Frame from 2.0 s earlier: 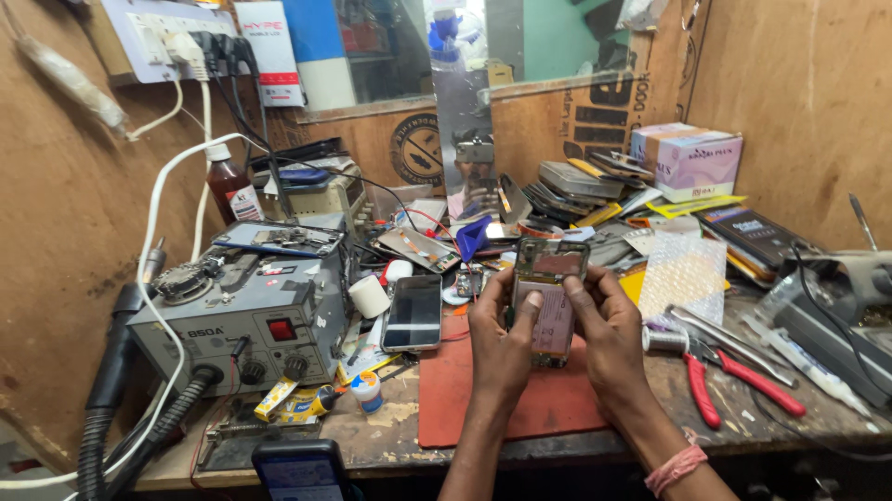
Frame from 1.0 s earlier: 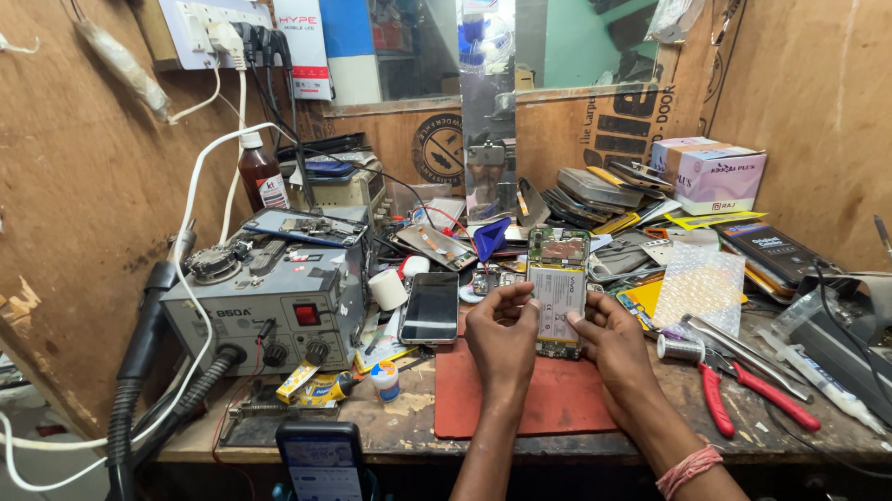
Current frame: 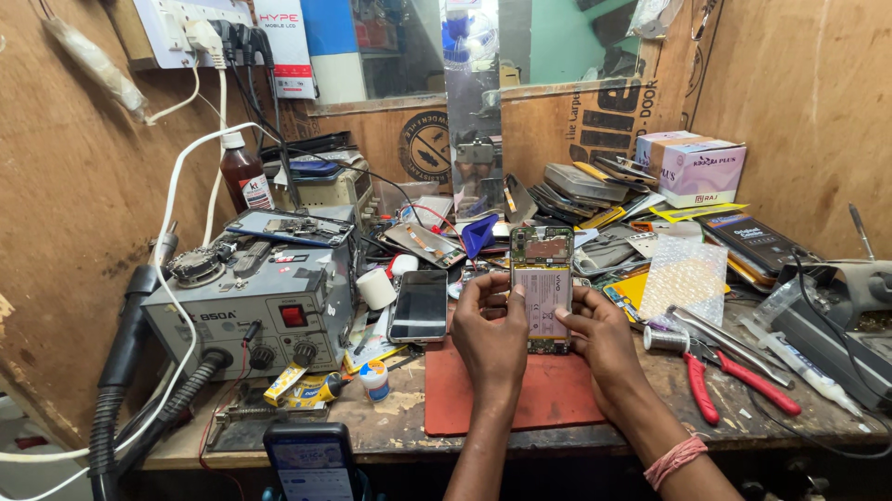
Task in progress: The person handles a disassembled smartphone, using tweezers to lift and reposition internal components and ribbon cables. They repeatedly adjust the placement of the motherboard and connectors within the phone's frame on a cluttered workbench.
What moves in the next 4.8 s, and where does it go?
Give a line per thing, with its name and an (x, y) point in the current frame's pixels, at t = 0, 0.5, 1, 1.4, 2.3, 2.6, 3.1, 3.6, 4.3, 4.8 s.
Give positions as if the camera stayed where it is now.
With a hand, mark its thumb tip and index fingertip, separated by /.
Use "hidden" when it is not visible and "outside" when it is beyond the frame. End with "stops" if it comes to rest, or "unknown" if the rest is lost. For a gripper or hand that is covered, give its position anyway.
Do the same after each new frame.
opened phone with white battery: (541, 289) (542, 290) (539, 292) (553, 299) (543, 297) (540, 291) (533, 291) (540, 295) (533, 289) (516, 313)
left hand: (515, 287)/(507, 280) (519, 289)/(507, 270) (518, 282)/(508, 259) (534, 289)/(539, 285) (527, 278)/(529, 275) (526, 285)/(524, 277) (523, 285)/(516, 266) (531, 302)/(512, 280) (522, 293)/(501, 272) (508, 284)/(505, 273)
right hand: (559, 311)/(552, 293) (559, 310)/(554, 295) (557, 310)/(550, 293) (572, 288)/(565, 266) (558, 299)/(546, 286) (549, 306)/(543, 284) (552, 313)/(542, 291) (562, 308)/(556, 291) (552, 323)/(551, 285) (552, 336)/(535, 293)

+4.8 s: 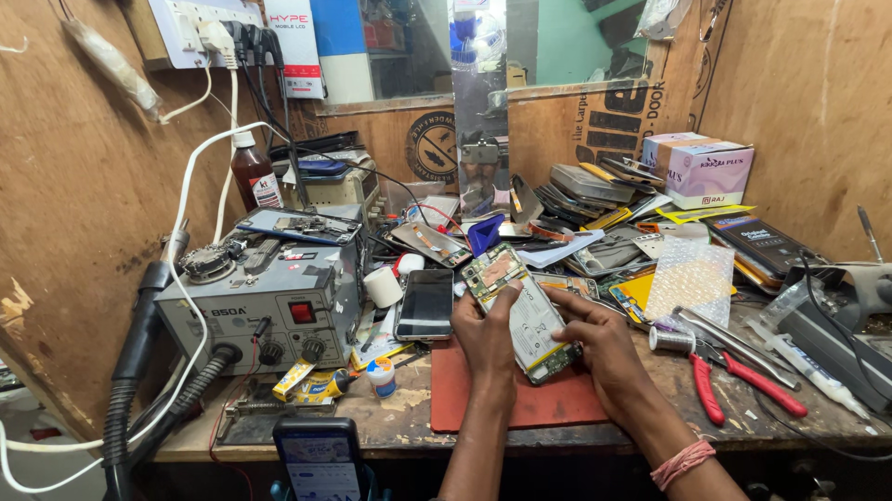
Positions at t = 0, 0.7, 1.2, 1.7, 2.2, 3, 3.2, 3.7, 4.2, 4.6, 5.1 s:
opened phone with white battery: (521, 313) (512, 319) (523, 321) (524, 337) (529, 360) (528, 352) (533, 352) stops
black phone with green board and orange ribbons: hidden hidden hidden hidden hidden hidden hidden (612, 288) (612, 289) (610, 271) (607, 246)
bubble wrap pouch: (693, 283) (693, 283) (693, 283) (693, 283) (693, 283) (693, 283) (693, 283) (693, 283) (687, 256) (692, 246) (709, 250)
left hand: (514, 284)/(511, 274) (502, 280)/(499, 275) (504, 287)/(501, 279) (498, 298)/(468, 283) (513, 366)/(507, 315) (530, 378)/(502, 307) (527, 376)/(498, 309) (530, 374)/(502, 317) (530, 371)/(501, 316) (530, 373)/(502, 319) (529, 373)/(508, 325)
right hand: (558, 336)/(540, 294) (543, 337)/(529, 304) (548, 333)/(548, 304) (514, 359)/(534, 310) (541, 366)/(535, 326) (559, 334)/(552, 316) (594, 286)/(588, 273) (629, 290)/(629, 281) (628, 308)/(617, 281) (617, 276)/(613, 253) (627, 260)/(638, 245)

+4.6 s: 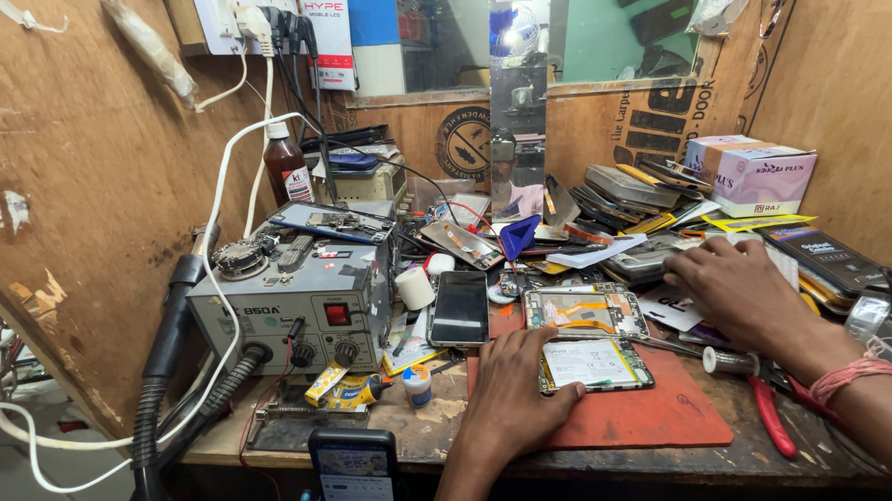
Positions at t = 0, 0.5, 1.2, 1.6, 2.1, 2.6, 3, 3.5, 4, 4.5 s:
opened phone with white battery: (584, 365) (583, 365) (585, 362) (579, 355) (582, 351) (585, 352) (582, 350) (581, 352) (583, 347) (594, 337)
black phone with green board and orange ribbons: (663, 281) (662, 255) (709, 248) (658, 336) (611, 409) (605, 414) (623, 406) (628, 408) (632, 409) (647, 391)
bubble wrap pouch: (778, 262) (794, 267) (777, 303) stops
left hand: (580, 390)/(548, 329) (578, 390)/(555, 335) (586, 386)/(552, 332) (580, 379)/(539, 306) (566, 377)/(553, 327) (534, 340)/(535, 325) (555, 384)/(534, 349) (541, 386)/(518, 342) (541, 374)/(528, 345) (551, 338)/(551, 329)
right hand: (673, 288)/(668, 262) (685, 271)/(698, 255) (730, 261)/(747, 245) (672, 376)/(696, 347) (588, 468)/(591, 444) (564, 467)/(567, 439) (550, 460)/(572, 411) (559, 452)/(577, 410) (557, 449)/(580, 407) (568, 416)/(589, 386)

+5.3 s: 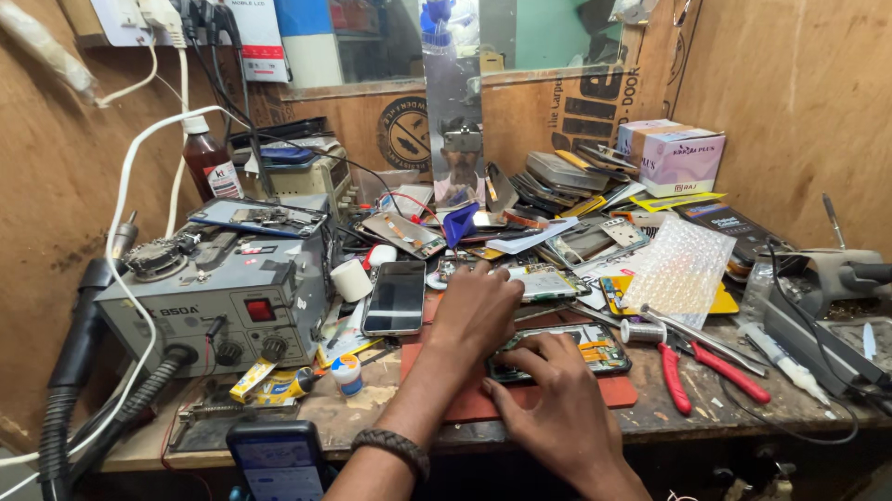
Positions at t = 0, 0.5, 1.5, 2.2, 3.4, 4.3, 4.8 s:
opened phone with white battery: (537, 284) (536, 292) (511, 280) stops
black phone with green board and orange ribbons: (560, 352) (560, 350) (548, 348) (532, 333) stops
left hand: (504, 306)/(509, 298) (520, 323)/(510, 285) (515, 386)/(504, 302) (492, 365)/(488, 290) (483, 364)/(481, 288) (493, 339)/(493, 321) (495, 335)/(494, 318)
right hand: (492, 388)/(501, 360) (496, 387)/(505, 357) (596, 340)/(579, 300) (598, 331)/(578, 274) (595, 336)/(579, 276) (572, 340)/(564, 292) (570, 336)/(563, 292)

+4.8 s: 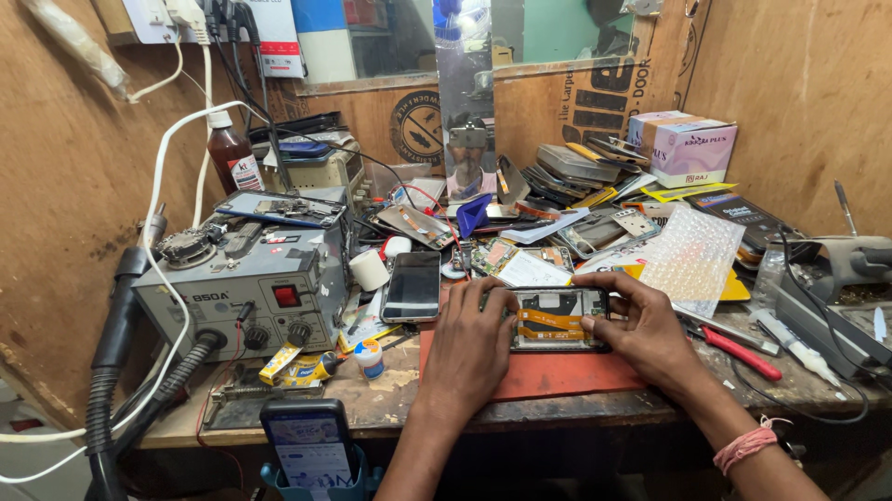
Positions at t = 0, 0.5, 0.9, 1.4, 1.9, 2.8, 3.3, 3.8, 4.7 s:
left hand: (512, 319)/(510, 303) (512, 315)/(513, 298) (514, 319)/(510, 295) (515, 320)/(512, 300) (514, 319)/(520, 301) (517, 319)/(515, 306) (493, 328)/(508, 301) (542, 343)/(535, 304) (559, 329)/(557, 312)
right hand: (582, 323)/(577, 281) (583, 320)/(578, 280) (581, 322)/(576, 280) (581, 322)/(577, 280) (582, 323)/(577, 282) (581, 323)/(576, 283) (582, 323)/(576, 283) (600, 321)/(579, 278) (600, 328)/(578, 275)

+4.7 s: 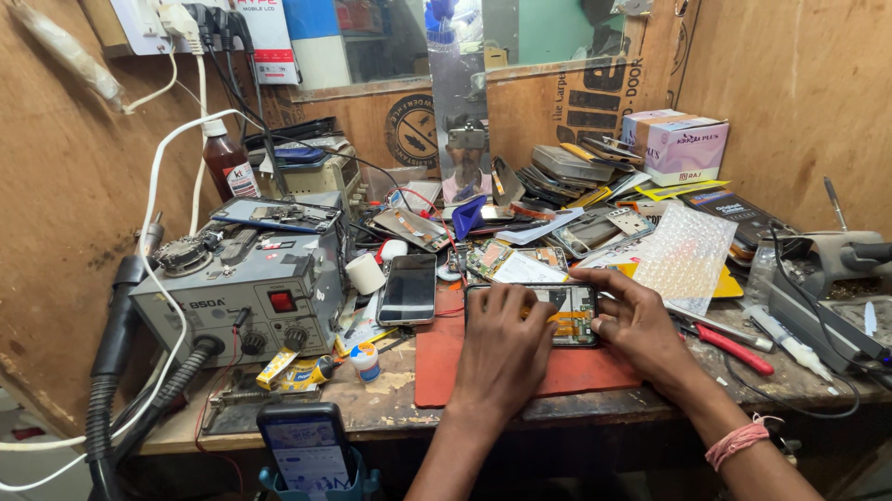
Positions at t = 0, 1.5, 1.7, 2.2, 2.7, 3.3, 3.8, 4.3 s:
left hand: (553, 330)/(550, 312) (463, 319)/(487, 282) (494, 319)/(481, 271) (501, 311)/(475, 270) (523, 338)/(483, 277) (488, 345)/(487, 273) (491, 342)/(494, 288) (489, 341)/(494, 288)
right hand: (595, 328)/(572, 275) (599, 328)/(578, 276) (597, 328)/(577, 276) (597, 329)/(574, 279) (585, 331)/(572, 279) (577, 333)/(565, 277) (538, 350)/(521, 298) (546, 348)/(549, 316)

